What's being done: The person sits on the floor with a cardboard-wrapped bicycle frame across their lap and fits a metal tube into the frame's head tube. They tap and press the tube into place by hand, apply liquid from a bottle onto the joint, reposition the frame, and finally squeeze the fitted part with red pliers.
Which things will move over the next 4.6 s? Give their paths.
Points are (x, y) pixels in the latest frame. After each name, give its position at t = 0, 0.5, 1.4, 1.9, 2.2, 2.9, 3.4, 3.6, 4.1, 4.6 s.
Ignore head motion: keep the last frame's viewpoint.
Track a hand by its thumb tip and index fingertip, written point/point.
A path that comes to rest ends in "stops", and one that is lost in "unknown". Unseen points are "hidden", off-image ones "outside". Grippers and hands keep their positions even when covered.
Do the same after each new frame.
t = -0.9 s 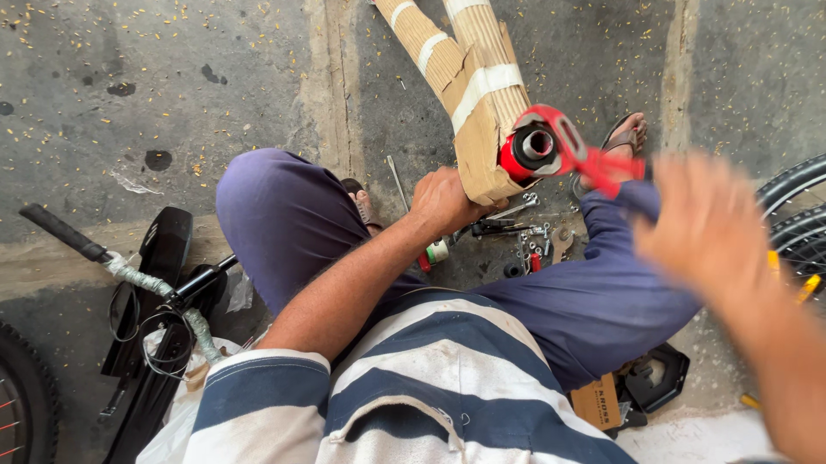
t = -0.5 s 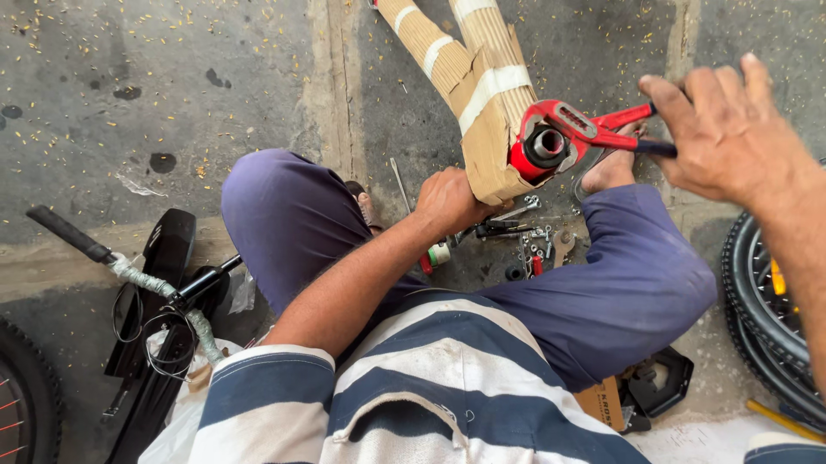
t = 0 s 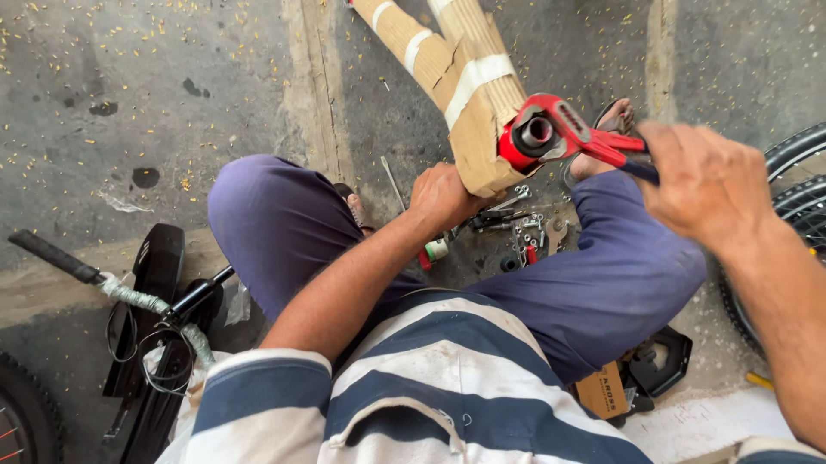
red pliers: (591, 140) (575, 116) (585, 121) (582, 159) (585, 119) (564, 123) (556, 125) (571, 143) (580, 134) (582, 113)
cardboard-wrapped bicycle frame: (475, 85) (469, 85) (473, 84) (473, 88) (474, 82) (466, 64) (450, 79) (459, 81) (470, 83) (471, 83)
left hand: (501, 196)/(483, 176) (498, 197)/(478, 178) (502, 196)/(483, 176) (501, 194)/(483, 180) (504, 195)/(486, 174) (560, 149)/(527, 85) (484, 199)/(456, 174) (486, 197)/(460, 175) (493, 197)/(468, 175) (496, 197)/(471, 177)
right hand: (630, 167)/(645, 135) (628, 113)/(620, 52) (652, 144)/(643, 70) (620, 216)/(647, 159) (645, 135)/(634, 80) (603, 167)/(649, 83) (604, 156)/(652, 100) (611, 181)/(664, 157) (629, 165)/(643, 118) (632, 104)/(653, 61)

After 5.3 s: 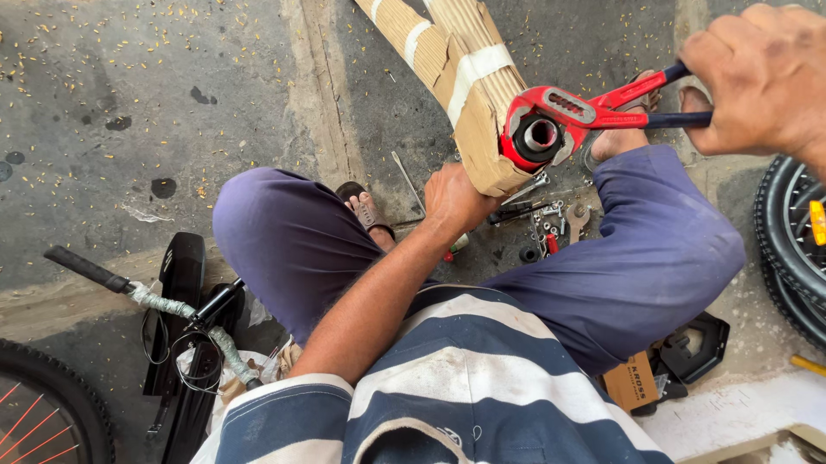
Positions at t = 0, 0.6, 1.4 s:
red pliers: (598, 115) (599, 126) (581, 108)
right hand: (696, 99)/(711, 76) (669, 167)/(697, 103) (680, 78)/(680, 49)

